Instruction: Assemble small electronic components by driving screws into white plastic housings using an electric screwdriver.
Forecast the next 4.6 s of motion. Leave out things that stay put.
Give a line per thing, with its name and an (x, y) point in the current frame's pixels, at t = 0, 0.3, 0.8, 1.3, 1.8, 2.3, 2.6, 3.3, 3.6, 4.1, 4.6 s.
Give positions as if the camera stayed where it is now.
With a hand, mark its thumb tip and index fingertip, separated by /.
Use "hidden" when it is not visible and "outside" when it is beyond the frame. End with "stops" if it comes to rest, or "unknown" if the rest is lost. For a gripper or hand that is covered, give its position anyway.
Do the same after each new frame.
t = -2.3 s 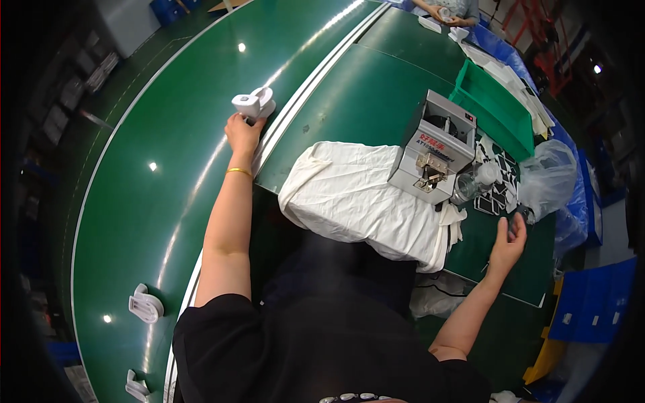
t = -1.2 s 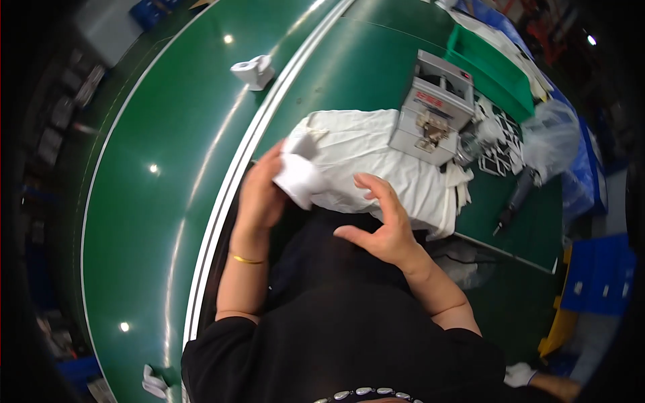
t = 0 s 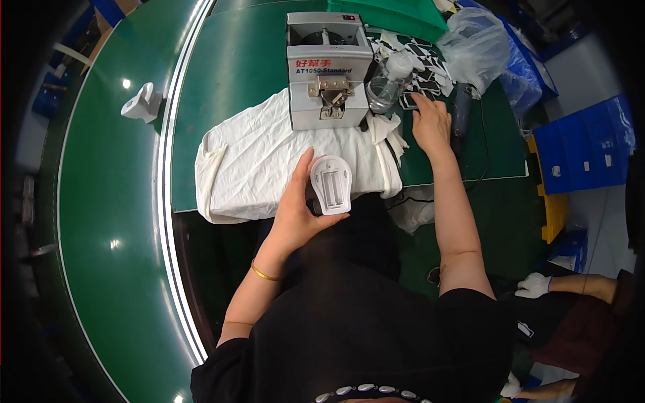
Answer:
white plastic housing: (331, 184) (333, 184) (334, 184) (334, 184) (335, 184) (340, 193) (334, 201) (329, 183) stops
dark electric screwdriver: (462, 113) (462, 113) (462, 113) (462, 113) (462, 113) (462, 113) (462, 113) (462, 113) (460, 119) (469, 104) (321, 28)
white battery cover: (409, 101) (410, 106) (425, 100) (349, 175) (338, 187) (339, 199) (336, 216) (329, 188) (333, 190) stops
left hand: (345, 217)/(310, 149) (344, 216)/(313, 148) (344, 217)/(314, 148) (346, 216)/(314, 149) (345, 217)/(315, 148) (345, 225)/(319, 159) (328, 208)/(305, 157) (342, 212)/(316, 153) (340, 211)/(328, 161) (341, 213)/(345, 177) (341, 214)/(344, 178)
right hand: (415, 110)/(414, 97) (416, 105)/(417, 98) (432, 104)/(432, 95) (363, 160)/(358, 144) (335, 174)/(335, 167) (345, 186)/(344, 153) (340, 204)/(336, 169) (418, 116)/(427, 102) (452, 111)/(471, 110) (483, 107)/(479, 67) (337, 54)/(347, 1)

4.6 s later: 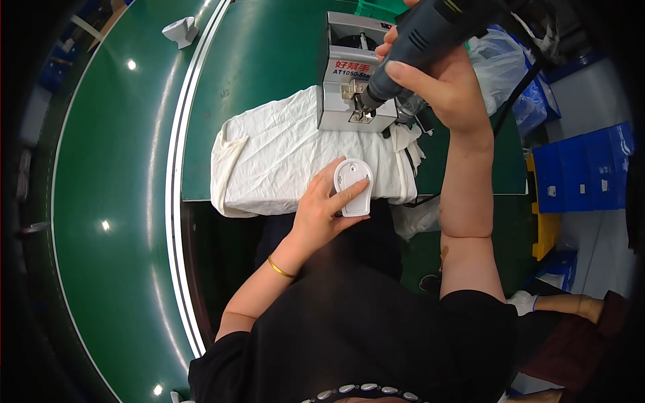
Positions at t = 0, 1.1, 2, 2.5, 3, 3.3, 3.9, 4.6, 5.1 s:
dark electric screwdriver: (418, 42) (440, 108) (430, 109) (473, 114) (470, 136) stops
small white wiping rag: (406, 140) (406, 140) (406, 140) (406, 140) (406, 140) (405, 137) (377, 202) (368, 200) (352, 159)
right hand: (394, 64)/(405, 14) (376, 124)/(395, 86) (363, 130)/(382, 98) (463, 95)/(465, 96) (467, 116)/(474, 118) (405, 132)/(414, 121) (379, 217)/(367, 212) (367, 197)/(368, 191) (351, 163)/(349, 155)

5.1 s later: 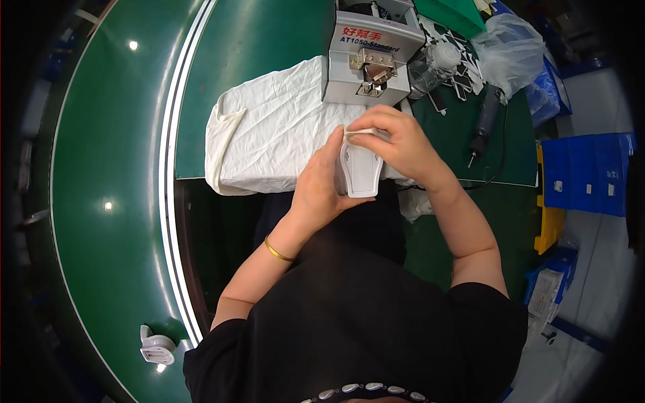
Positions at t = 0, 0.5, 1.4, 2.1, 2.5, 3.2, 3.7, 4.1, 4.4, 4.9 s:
white plastic housing: (361, 164) (359, 165) (350, 159) (317, 166) (134, 114) (145, 78) stops
white plastic housing: (157, 346) (157, 346) (157, 346) (157, 346) (157, 346) (133, 316) (370, 170) (376, 178) (366, 169) (364, 170)
white battery cover: (362, 170) (361, 170) (350, 161) hidden hidden hidden hidden hidden hidden hidden
small white wiping rag: (358, 135) (385, 152) (430, 123) (435, 123) stops
left hand: (366, 198)/(338, 129) (368, 196)/(336, 125) (366, 193)/(317, 116) (280, 170)/(283, 136) (150, 116)/(134, 126) (132, 280)/(117, 281) (323, 166)/(339, 145) (378, 213)/(364, 134) (371, 204)/(341, 128) (373, 205)/(339, 127)
right hand: (357, 139)/(355, 130) (380, 159)/(379, 149) (419, 128)/(425, 114) (341, 189)/(337, 149) (338, 146)/(342, 125) (350, 141)/(351, 125) (352, 204)/(377, 150) (414, 138)/(404, 132) (432, 100)/(445, 93) (455, 105)/(460, 98)

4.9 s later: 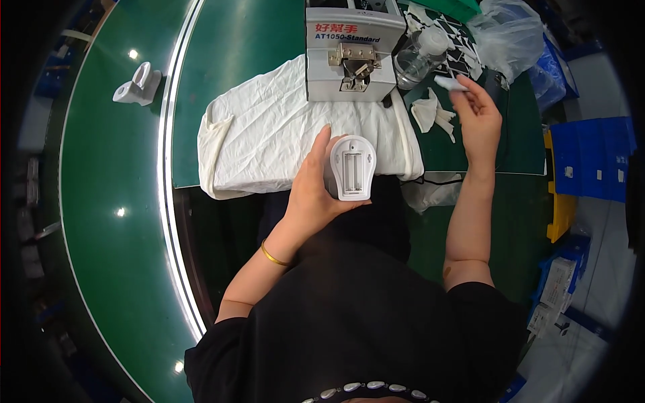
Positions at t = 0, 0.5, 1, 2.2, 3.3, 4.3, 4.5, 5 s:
white plastic housing: (352, 168) (345, 170) (358, 180) (357, 217) (350, 221) (338, 181) (341, 170) (337, 170)
white battery cover: (450, 84) (406, 128) (397, 112) (394, 115) (394, 115) (394, 115) (395, 114) (392, 129)
small white wiping rag: (432, 114) (432, 114) (432, 114) (354, 193) (357, 217) (447, 102) (453, 107) (453, 107)
left hand: (365, 202)/(323, 126) (365, 218)/(303, 120) (372, 238)/(309, 120) (341, 237)/(356, 146) (337, 244)/(340, 142) (359, 212)/(309, 128) (359, 200)/(310, 128) (357, 198)/(314, 129)
right hand: (450, 94)/(455, 86) (417, 123)/(418, 98) (412, 111)/(417, 94) (372, 199)/(360, 200) (386, 196)/(377, 188) (443, 94)/(453, 81) (400, 112)/(420, 91) (407, 142)/(408, 135)

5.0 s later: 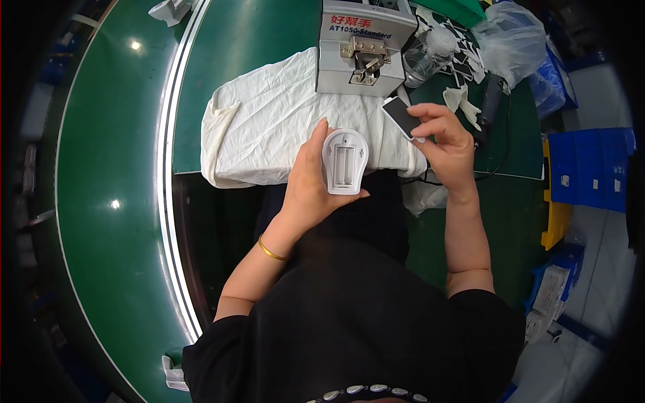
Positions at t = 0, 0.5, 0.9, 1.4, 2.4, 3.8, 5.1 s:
white plastic housing: (345, 161) (344, 162) (344, 161) (350, 176) (356, 156) stops
dark electric screwdriver: (491, 106) (491, 106) (491, 106) (491, 106) (491, 106) outside (480, 80)
white battery cover: (403, 118) (351, 167) (343, 169) (352, 194) (359, 164) stops
left hand: (362, 194)/(323, 120) (363, 190)/(319, 119) (363, 186)/(323, 121) (344, 185)/(314, 123) (355, 188)/(369, 149) (365, 187)/(380, 156) (365, 188)/(378, 155)
right hand: (413, 138)/(415, 130) (359, 167)/(353, 143) (355, 153)/(353, 128) (359, 181)/(353, 141) (470, 93)/(485, 88) outside (395, 85)/(418, 44)

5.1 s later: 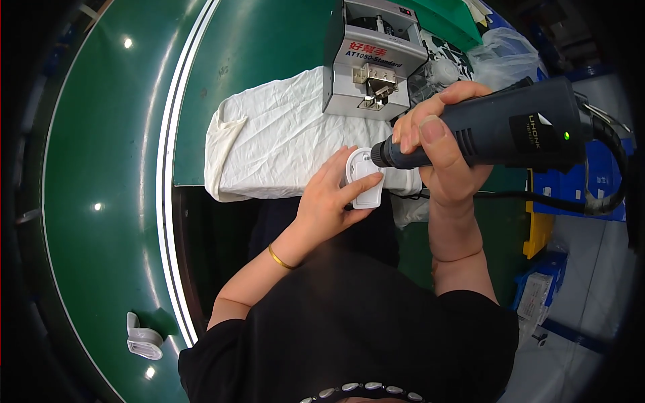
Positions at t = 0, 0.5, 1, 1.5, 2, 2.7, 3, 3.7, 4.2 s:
white plastic housing: (364, 178) (365, 179) (361, 179) (346, 175) (132, 111) (135, 93) stops
white plastic housing: (144, 338) (144, 338) (144, 338) (144, 338) (144, 338) (123, 343) (117, 337) (384, 208) (377, 196)
dark electric screwdriver: (489, 129) (477, 125) (511, 116) (473, 129) (470, 130) (485, 139) stops
left hand: (365, 207)/(381, 177) (364, 207)/(381, 177) (357, 204)/(377, 184) (301, 183)/(317, 162) (149, 118)/(132, 121) (121, 272)/(103, 275) (119, 241)/(113, 223) (380, 237)/(401, 178) (383, 234)/(364, 145)
right hand: (417, 127)/(439, 90) (397, 128)/(416, 93) (485, 95)/(487, 85) (464, 117)/(465, 119) (467, 115)/(475, 114) (496, 111)/(504, 106) (420, 131)/(438, 104) (394, 183)/(381, 162) (444, 93)/(457, 85)

